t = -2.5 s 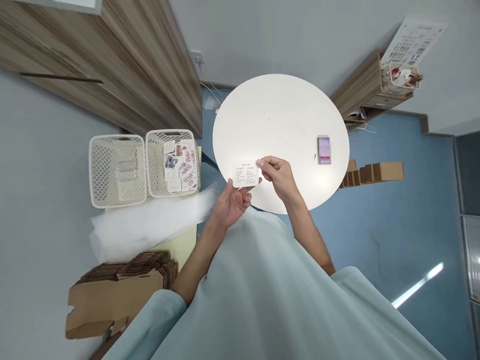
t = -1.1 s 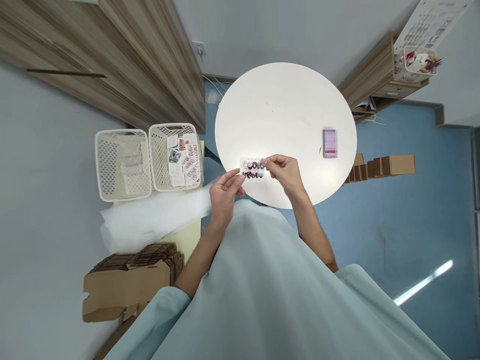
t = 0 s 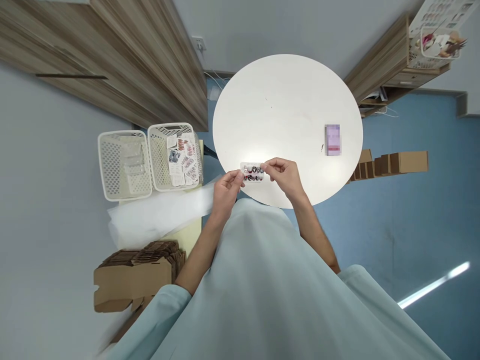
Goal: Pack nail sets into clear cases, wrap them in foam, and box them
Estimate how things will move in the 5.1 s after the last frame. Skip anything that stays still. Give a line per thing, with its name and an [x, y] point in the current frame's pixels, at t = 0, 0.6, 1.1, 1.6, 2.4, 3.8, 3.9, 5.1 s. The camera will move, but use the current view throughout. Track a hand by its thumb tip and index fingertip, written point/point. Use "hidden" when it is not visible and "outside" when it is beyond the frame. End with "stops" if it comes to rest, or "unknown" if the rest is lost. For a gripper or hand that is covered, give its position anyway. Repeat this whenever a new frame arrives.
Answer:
white card of dark press-on nails: [253, 172] [256, 171] [255, 176] [254, 179] [242, 177] stops
left hand: [244, 171]/[245, 175] [245, 167]/[248, 174] [247, 171]/[245, 166] [246, 179]/[246, 171] [237, 183]/[238, 184] [142, 165]/[129, 152] [147, 168]/[134, 155] [128, 162]/[129, 153]
right hand: [260, 163]/[263, 170] [270, 168]/[267, 171] [266, 186]/[266, 180] [264, 184]/[265, 182] [246, 171]/[248, 175] [187, 184]/[198, 185] [187, 184]/[198, 186] [198, 186]/[205, 188]

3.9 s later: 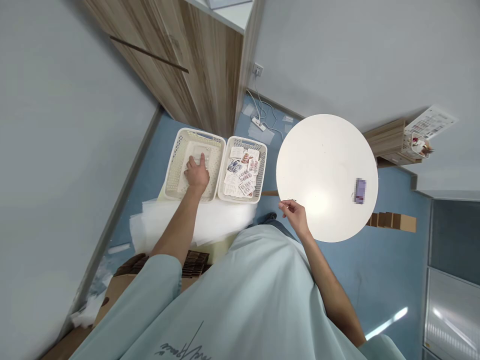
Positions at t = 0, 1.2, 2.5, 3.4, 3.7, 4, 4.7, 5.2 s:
clear hinged plastic case: [199, 158] [208, 157] [335, 217] [339, 223] [339, 222] [337, 221] [329, 218] [321, 209]
left hand: [211, 170]/[202, 154] [210, 162]/[210, 154] [341, 226]/[327, 204] [346, 229]/[332, 211] [346, 229]/[332, 211] [344, 228]/[331, 210] [333, 225]/[322, 202] [321, 216]/[309, 198]
right hand: [279, 203]/[279, 205] [292, 208]/[288, 209] [333, 228]/[332, 213] [342, 234]/[335, 220] [342, 233]/[336, 219] [340, 232]/[333, 218] [337, 225]/[325, 214] [331, 203]/[322, 208]

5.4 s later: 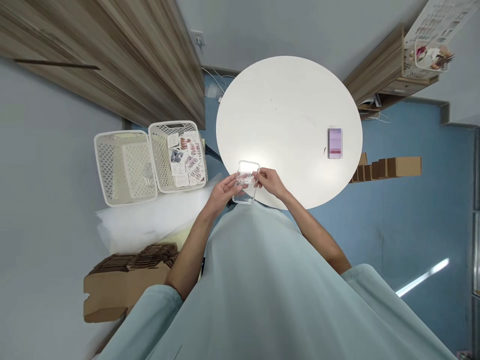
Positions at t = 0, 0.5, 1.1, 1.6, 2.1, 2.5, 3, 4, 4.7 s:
white card of dark press-on nails: [248, 179] [246, 176] [252, 175] [256, 176] [252, 189] [252, 191] [252, 197] [251, 187] [250, 182]
clear hinged plastic case: [246, 182] [219, 190] [227, 188] [245, 179] [250, 181] [250, 182] [251, 186] [251, 187] [250, 182]
left hand: [243, 186]/[243, 172] [217, 194]/[214, 184] [224, 192]/[222, 182] [239, 182]/[240, 173] [242, 183]/[243, 173] [242, 185]/[243, 174] [243, 189]/[246, 182] [243, 181]/[245, 174] [246, 190]/[242, 184]
right hand: [250, 171]/[254, 180] [248, 182]/[248, 170] [255, 176]/[255, 173] [261, 175]/[265, 170] [255, 187]/[254, 181] [259, 174]/[260, 171] [257, 162]/[255, 167] [258, 193]/[259, 197] [256, 187]/[258, 193]

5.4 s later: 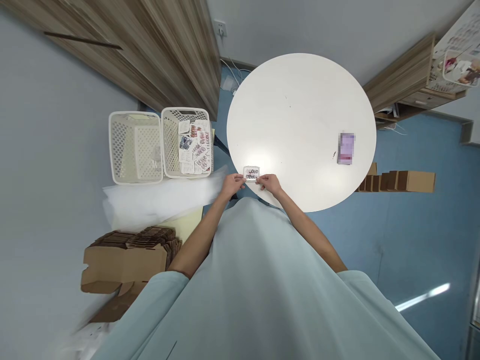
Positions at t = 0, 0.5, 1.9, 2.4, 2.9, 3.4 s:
white foam wrapping sheet: hidden hidden [172, 194] [162, 203] [201, 181] [276, 171]
left hand: [247, 179]/[245, 177] [241, 183]/[239, 181] [181, 199]/[177, 196] [168, 206]/[172, 201] [208, 200]/[212, 197] [271, 181]/[257, 168]
right hand: [257, 179]/[257, 182] [259, 179]/[261, 182] [215, 192]/[217, 193] [205, 195]/[207, 193] [212, 186]/[221, 186] [289, 176]/[289, 177]

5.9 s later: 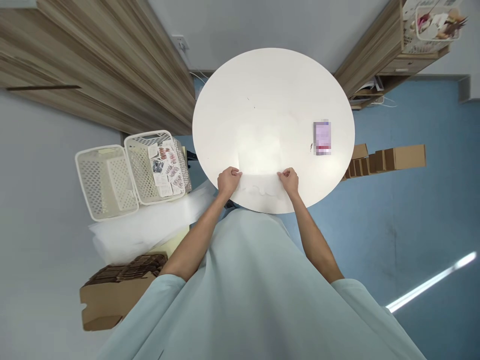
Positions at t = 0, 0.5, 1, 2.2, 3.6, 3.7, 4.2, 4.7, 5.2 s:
white card of dark press-on nails: hidden [229, 185] [255, 174] hidden hidden hidden hidden hidden hidden
clear hinged plastic case: hidden [229, 185] [255, 173] [255, 175] hidden hidden hidden hidden hidden
white foam wrapping sheet: [259, 170] [259, 170] [266, 164] [253, 160] [253, 162] [253, 162] [254, 167] [254, 169] [253, 165]
left hand: [240, 173]/[239, 173] [231, 194]/[232, 179] [253, 181]/[256, 168] [245, 175]/[246, 172] [249, 184]/[256, 173] [252, 186]/[256, 175] [253, 194]/[258, 180] [253, 192]/[257, 183] [253, 181]/[252, 177]
right hand: [279, 173]/[284, 174] [279, 177]/[286, 178] [284, 186]/[288, 183] [252, 191]/[252, 192] [259, 176]/[261, 178] [259, 177]/[262, 179] [259, 182]/[267, 184] [264, 183]/[264, 180] [260, 176]/[258, 173]

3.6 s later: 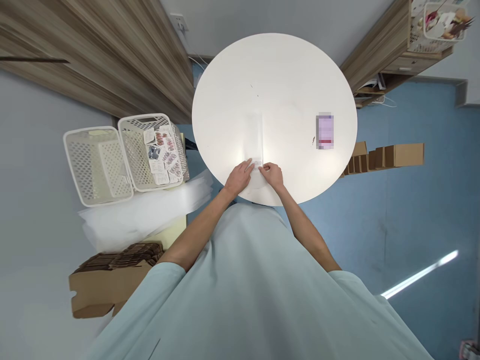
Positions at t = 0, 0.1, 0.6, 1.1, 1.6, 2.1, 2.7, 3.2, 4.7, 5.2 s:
white foam wrapping sheet: [254, 152] [254, 152] [255, 158] [255, 159] [254, 155] [254, 152] [255, 151] [255, 160] [253, 171] [253, 167]
left hand: [249, 175]/[257, 163] [252, 177]/[256, 166] [253, 185]/[259, 171] [253, 183]/[257, 174] [254, 171]/[252, 168] [249, 161]/[247, 162] [250, 162]/[257, 158] [252, 178]/[256, 165] [251, 182]/[254, 168] [252, 170]/[248, 168]
right hand: [260, 167]/[261, 169] [260, 168]/[262, 170] [259, 173]/[268, 175] [265, 174]/[265, 171] [261, 167]/[259, 164] [261, 155]/[261, 152] [258, 168]/[256, 160] [260, 175]/[256, 167] [256, 182]/[255, 170] [258, 169]/[257, 166]

